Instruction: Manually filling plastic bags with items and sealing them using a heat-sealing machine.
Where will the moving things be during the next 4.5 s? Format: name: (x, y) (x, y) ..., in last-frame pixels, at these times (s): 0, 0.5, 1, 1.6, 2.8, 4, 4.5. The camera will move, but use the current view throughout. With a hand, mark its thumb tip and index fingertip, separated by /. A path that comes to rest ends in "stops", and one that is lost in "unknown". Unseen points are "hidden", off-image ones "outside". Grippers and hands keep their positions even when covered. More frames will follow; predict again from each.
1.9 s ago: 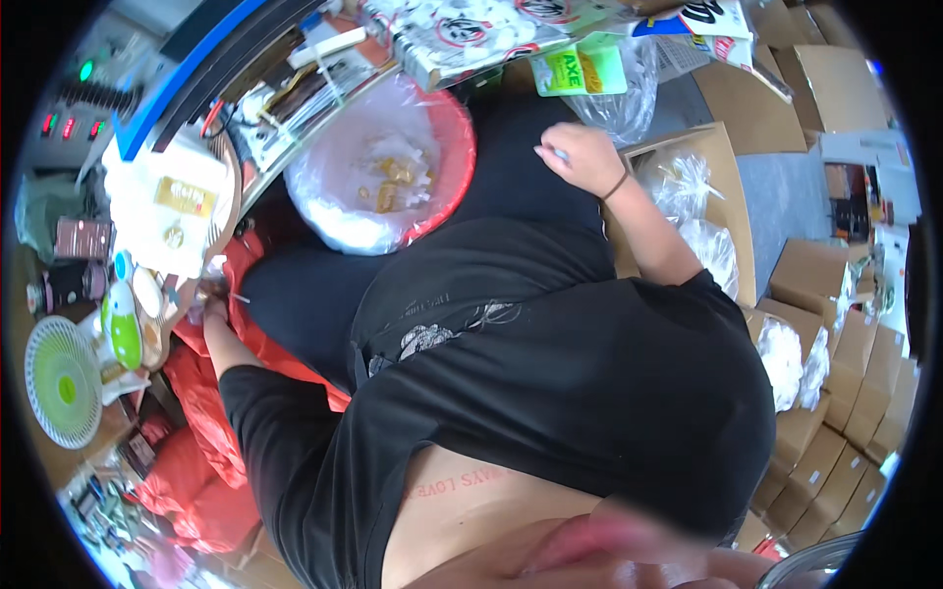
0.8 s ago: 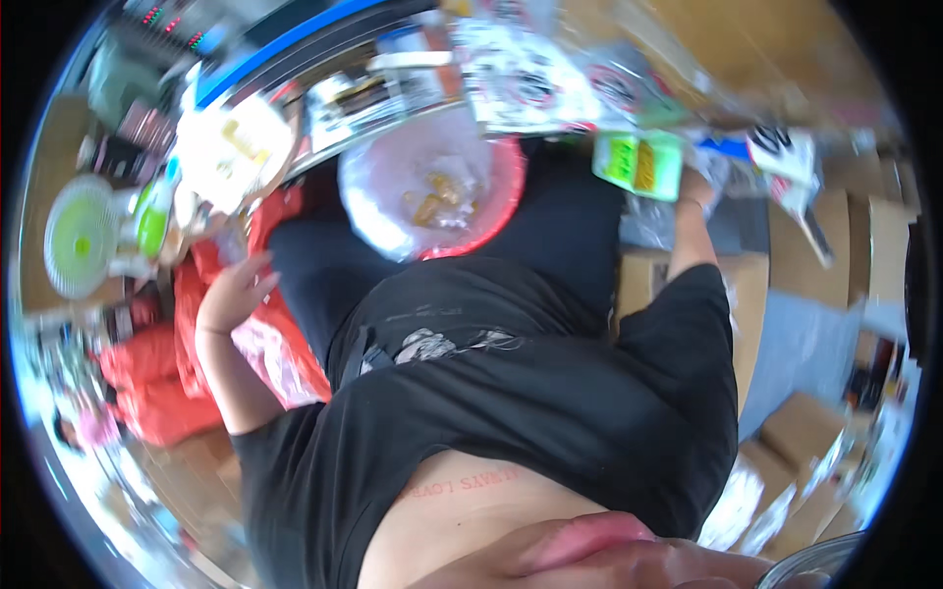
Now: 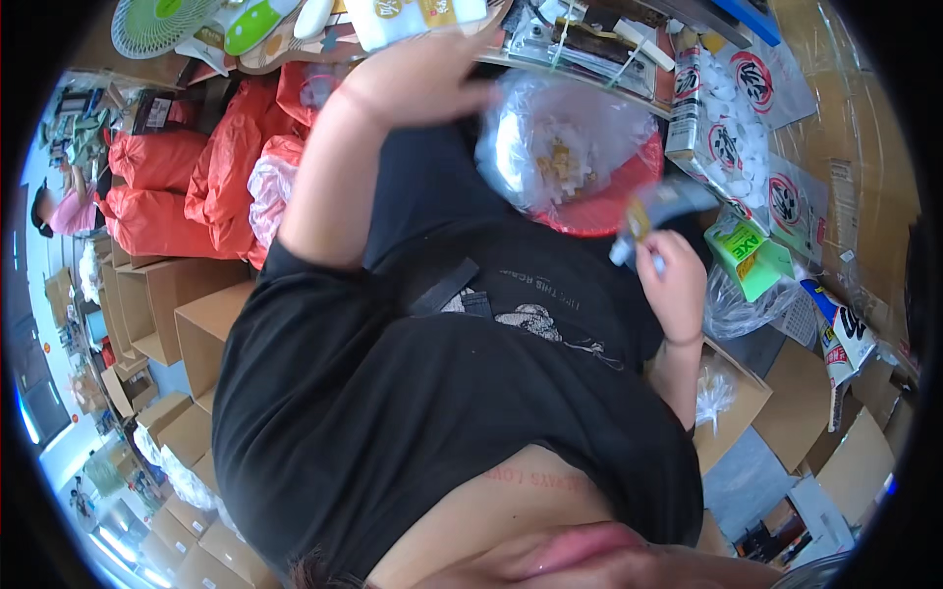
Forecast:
red basket with clear plastic liner: (572, 155) (572, 155) (549, 153) (540, 148) stops
clear pouch with gold label: (418, 18) (461, 51) (469, 45) (605, 147) (580, 88) hidden hidden
clear pouch with gold label: hidden hidden hidden (411, 21) (411, 21) (608, 175) (591, 99)
small white plastic spout: hidden hidden hidden hidden (687, 147) (656, 106) hidden
left hand: (494, 82)/(503, 43) (461, 71)/(480, 37) (456, 59)/(474, 42) (587, 157)/(582, 159) (593, 85)/(601, 80) (606, 177)/(615, 179) (567, 64)/(561, 50)
right hand: (642, 245)/(649, 247) (655, 167)/(668, 170) (622, 190)/(627, 196) (664, 97)/(654, 91) (689, 150)/(680, 130) (688, 116)/(682, 103) (718, 187)/(716, 166)

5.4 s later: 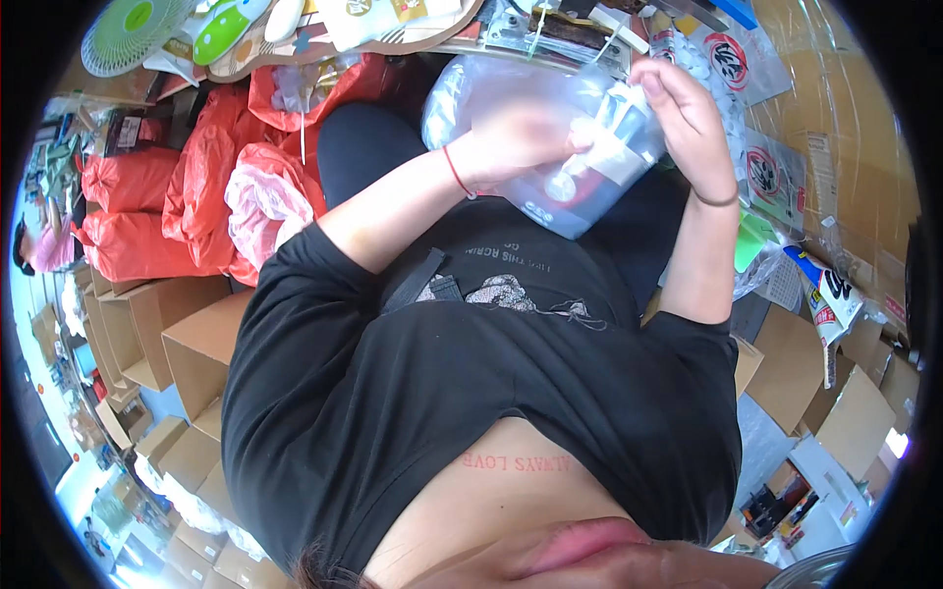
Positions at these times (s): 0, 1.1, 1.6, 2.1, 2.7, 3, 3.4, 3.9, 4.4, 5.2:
clear pouch with gold label: (588, 159) (568, 92) hidden hidden hidden hidden hidden hidden hidden hidden
clear pouch with gold label: (386, 18) (517, 59) (587, 154) (562, 84) hidden hidden hidden hidden hidden hidden
clear pouch with gold label: hidden (376, 14) (376, 14) (381, 4) (578, 81) (598, 157) (564, 83) (568, 95) hidden hidden
clear pouch with gold label: hidden hidden hidden hidden (380, 6) (380, 6) (380, 6) (447, 41) (584, 128) (563, 82)
small white plastic spout: hidden (615, 109) (624, 86) hidden hidden hidden hidden hidden hidden hidden
small white plastic spout: hidden hidden hidden (708, 118) (616, 47) (639, 87) hidden hidden hidden hidden
small white plastic spout: hidden hidden hidden hidden hidden hidden hidden (695, 102) (617, 65) hidden
left hand: (580, 148)/(584, 149) (488, 71)/(485, 66) (587, 153)/(594, 148) (480, 19)/outside (544, 103)/(536, 108) (592, 145)/(600, 147) (564, 63)/(561, 57) (447, 50)/(444, 33) (569, 120)/(570, 129) (488, 24)/(454, 1)
right hand: (640, 77)/(622, 67) (629, 97)/(629, 90) (662, 83)/(650, 71) (702, 120)/(706, 102) (628, 56)/(619, 46) (651, 74)/(640, 63) (686, 109)/(681, 88) (692, 103)/(695, 85) (627, 67)/(623, 52) (648, 106)/(644, 87)

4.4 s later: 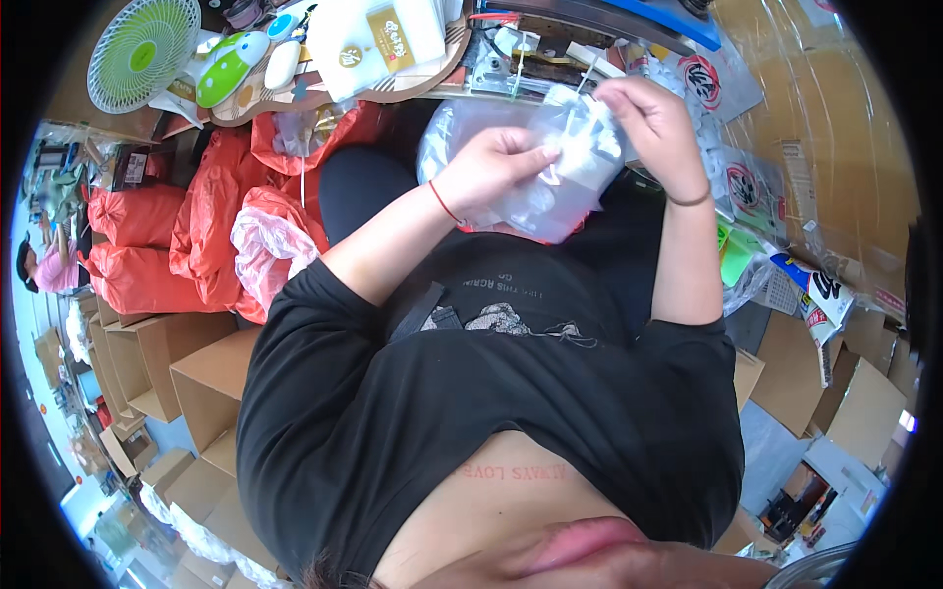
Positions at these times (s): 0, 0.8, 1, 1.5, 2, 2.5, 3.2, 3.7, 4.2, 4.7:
clear pouch with gold label: (567, 166) (548, 122) (548, 122) hidden hidden hidden hidden hidden hidden hidden
clear pouch with gold label: (377, 47) (375, 49) (442, 90) (548, 162) (568, 175) (551, 121) (574, 166) hidden hidden hidden
clear pouch with gold label: hidden hidden (378, 47) (378, 47) (378, 47) (378, 47) (543, 119) (577, 213) (563, 161) (549, 121)
small white plastic spout: hidden (632, 132) (632, 136) (580, 104) (591, 108) hidden hidden hidden hidden hidden
small white plastic spout: hidden hidden hidden hidden hidden (662, 137) (598, 118) (612, 145) (579, 89) hidden
left hand: (555, 159)/(556, 167) (476, 67)/(444, 45) (448, 102)/(439, 73) (545, 155)/(544, 155) (564, 174)/(572, 167) (540, 90)/(539, 88) (513, 142)/(500, 143) (578, 202)/(583, 206) (566, 166)/(577, 153) (483, 63)/(441, 36)
right hand: (605, 104)/(602, 89) (628, 139)/(624, 121) (635, 132)/(633, 123) (605, 94)/(600, 92) (663, 101)/(664, 81) (663, 144)/(662, 125) (601, 109)/(599, 110) (620, 136)/(611, 126) (662, 121)/(667, 100) (682, 130)/(691, 116)

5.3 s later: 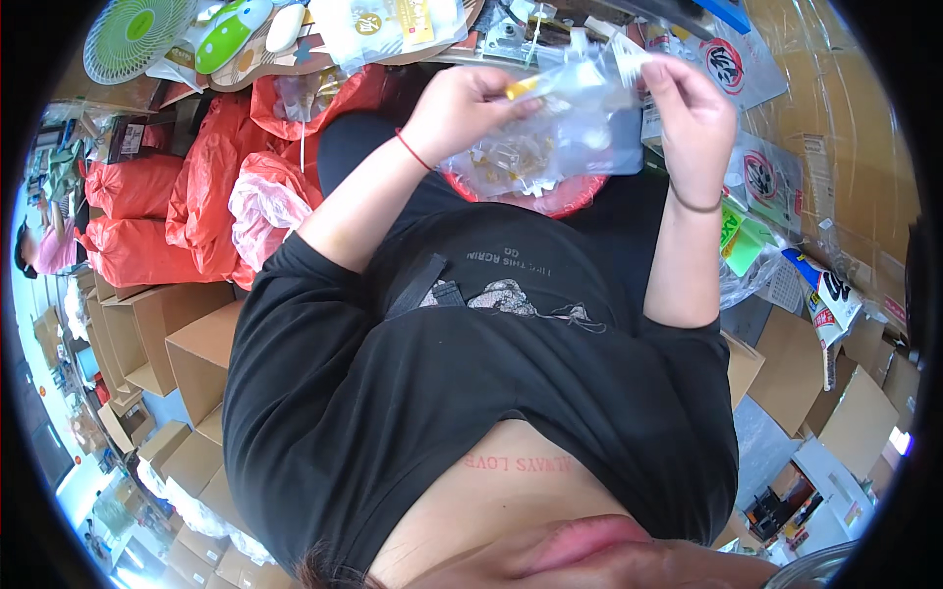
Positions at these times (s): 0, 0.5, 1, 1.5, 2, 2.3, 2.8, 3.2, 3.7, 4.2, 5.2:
clear pouch with gold label: (573, 85) (578, 147) (581, 107) (581, 107) hidden hidden hidden hidden hidden hidden hidden
clear pouch with gold label: (393, 27) (393, 27) outside (556, 79) (591, 164) (582, 141) (562, 104) (562, 104) hidden hidden hidden
clear pouch with gold label: hidden hidden hidden (388, 11) (388, 11) (388, 11) (372, 6) (539, 61) (596, 176) (562, 94) hidden
clear pouch with gold label: hidden hidden hidden hidden hidden hidden hidden (383, 10) (383, 10) (383, 10) (583, 170)
small white plastic spout: (631, 68) (603, 70) hidden hidden hidden hidden hidden hidden hidden hidden hidden
small white plastic spout: hidden hidden (702, 122) (685, 105) (631, 110) (604, 67) hidden hidden hidden hidden hidden
small white plastic spout: hidden hidden hidden hidden hidden hidden (702, 144) (648, 107) (641, 115) hidden hidden
small white plastic spout: hidden hidden hidden hidden hidden hidden hidden hidden hidden (693, 109) (628, 105)
left hand: (527, 103)/(523, 102) (584, 138)/(592, 137) (455, 42)/(431, 8) (515, 106)/(506, 103) (581, 161)/(582, 166) (586, 145)/(597, 139) (472, 45)/(453, 10) (487, 87)/(478, 83) (592, 165)/(593, 175) (552, 72)/(539, 63) (586, 153)/(592, 162)
right hand: (634, 75)/(627, 76) (693, 109)/(703, 93) (698, 135)/(707, 114) (692, 108)/(689, 96) (633, 98)/(630, 87) (681, 128)/(688, 117) (692, 139)/(694, 130) (648, 110)/(650, 96) (648, 109)/(643, 100) (696, 108)/(702, 93) (629, 92)/(626, 92)

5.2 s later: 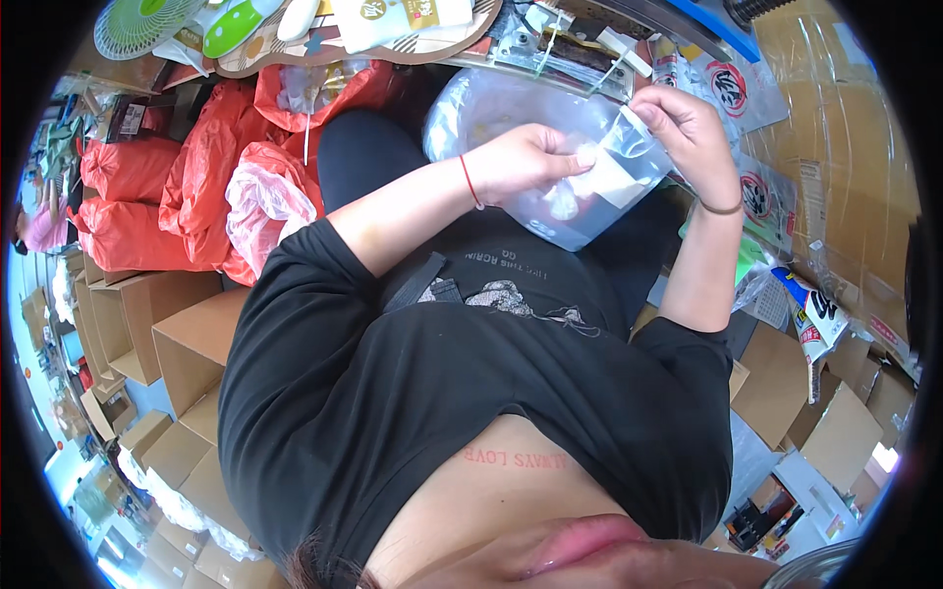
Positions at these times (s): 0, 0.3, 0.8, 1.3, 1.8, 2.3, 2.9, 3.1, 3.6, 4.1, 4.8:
clear pouch with gold label: (588, 180) (600, 191) (568, 104) (572, 107) hidden hidden hidden hidden hidden hidden hidden
clear pouch with gold label: (399, 16) (399, 16) (399, 16) (502, 49) (591, 170) (569, 109) (569, 118) (569, 118) hidden hidden hidden
clear pouch with gold label: hidden hidden hidden (404, 18) (404, 18) (404, 18) (517, 64) (580, 127) (587, 152) (563, 100) hidden
clear pouch with gold label: hidden hidden hidden hidden hidden hidden (403, 5) (403, 5) (403, 5) (378, 5) (582, 148)
small white plastic spout: hidden hidden (682, 132) (662, 133) (634, 111) hidden hidden hidden hidden hidden hidden
small white plastic spout: hidden hidden hidden hidden hidden hidden (698, 135) (641, 101) (609, 83) hidden hidden
small white plastic spout: hidden hidden hidden hidden hidden hidden hidden hidden hidden (698, 164) (644, 100)
left hand: (590, 163)/(594, 172) (599, 185)/(605, 190) (555, 68)/(551, 64) (478, 77)/(473, 64) (586, 159)/(590, 167) (544, 75)/(539, 60) (499, 89)/(496, 83) (553, 138)/(545, 136) (591, 153)/(598, 148) (455, 36)/(432, 10) (583, 148)/(575, 148)
right hand: (636, 107)/(633, 107) (648, 122)/(644, 115) (677, 132)/(673, 116) (670, 131)/(665, 116) (649, 96)/(637, 92) (666, 167)/(671, 152) (697, 141)/(700, 127) (635, 102)/(632, 97) (681, 153)/(692, 140) (698, 170)/(696, 154) (646, 102)/(638, 97)

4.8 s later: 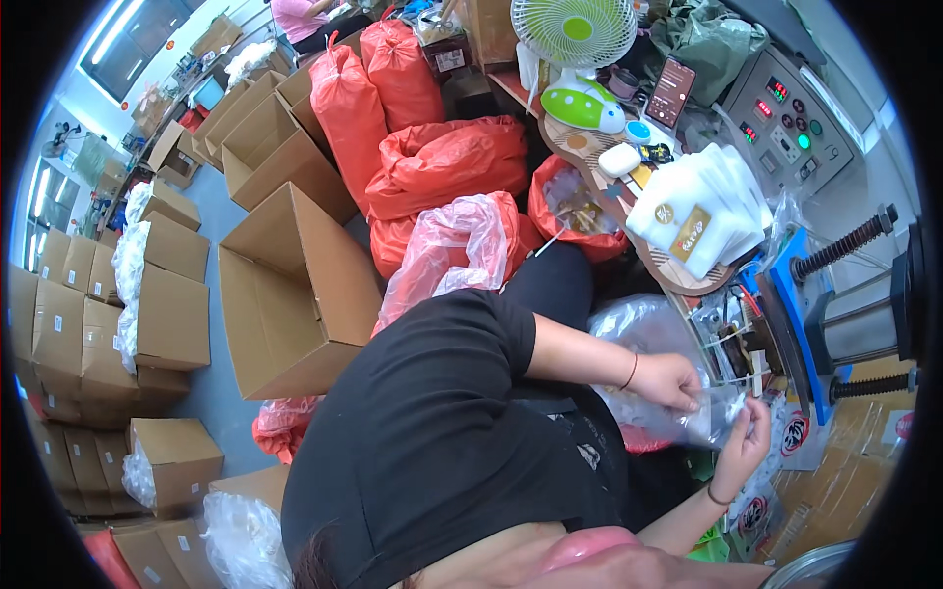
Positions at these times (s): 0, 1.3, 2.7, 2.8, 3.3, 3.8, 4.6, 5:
clear pouch with gold label: (703, 417) (720, 389) hidden hidden hidden hidden hidden hidden
clear pouch with gold label: (682, 227) (682, 227) (683, 436) (676, 440) (702, 387) (705, 383) hidden hidden
clear pouch with gold label: hidden hidden (686, 253) (686, 253) (686, 253) (687, 238) (694, 431) (714, 389)
small white plastic spout: (746, 412) (750, 347) hidden hidden hidden hidden hidden hidden
small white plastic spout: hidden hidden (730, 419) (724, 425) (744, 352) hidden hidden hidden
small white plastic spout: hidden hidden hidden hidden (768, 451) (751, 458) (733, 419) (750, 349)
left hand: (689, 414)/(684, 410) (709, 381)/(712, 378) (681, 431)/(677, 438) (680, 437)/(678, 442) (704, 386)/(712, 385) (702, 299)/(703, 291) (682, 419)/(679, 422) (713, 383)/(714, 381)
right hand: (745, 414)/(743, 408) (743, 452)/(760, 440) (736, 423)/(734, 415) (731, 426)/(732, 418) (765, 450)/(767, 445) (747, 456)/(760, 445) (740, 413)/(738, 402) (732, 461)/(742, 456)

